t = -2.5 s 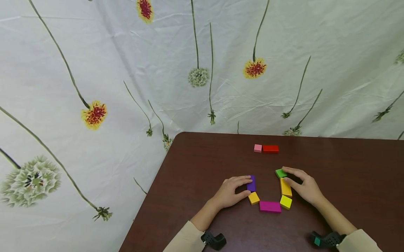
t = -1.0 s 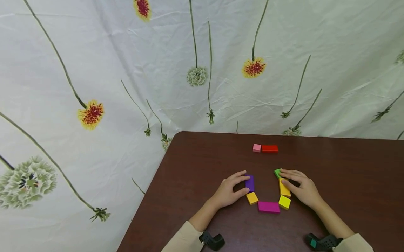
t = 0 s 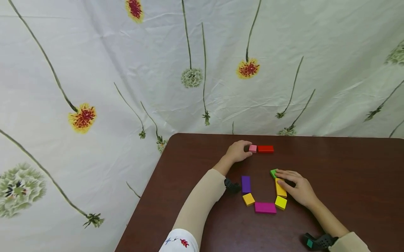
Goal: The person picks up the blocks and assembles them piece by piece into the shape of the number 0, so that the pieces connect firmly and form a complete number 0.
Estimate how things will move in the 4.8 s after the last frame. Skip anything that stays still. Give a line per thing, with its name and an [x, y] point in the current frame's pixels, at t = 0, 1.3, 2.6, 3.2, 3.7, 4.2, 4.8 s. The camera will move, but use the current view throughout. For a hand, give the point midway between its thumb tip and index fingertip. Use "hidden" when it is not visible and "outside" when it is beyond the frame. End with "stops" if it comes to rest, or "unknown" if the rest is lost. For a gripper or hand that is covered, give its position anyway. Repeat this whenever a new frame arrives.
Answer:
light pink cube block: [253, 148] [248, 156] [247, 172] stops
left hand: [243, 148] [239, 155] [238, 171] [237, 167] [239, 174] [239, 177] [239, 178]
right hand: [268, 178] [268, 177] [267, 178] [268, 178] [267, 178] [267, 178] [270, 169]

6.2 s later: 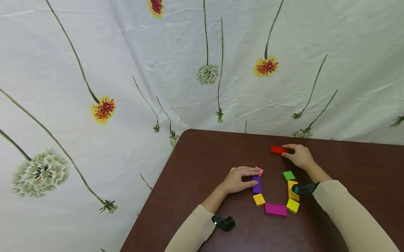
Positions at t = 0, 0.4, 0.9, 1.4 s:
red rectangular block: [278, 150] [278, 152] [278, 163] [275, 168]
right hand: [274, 150] [273, 153] [273, 162] [269, 166]

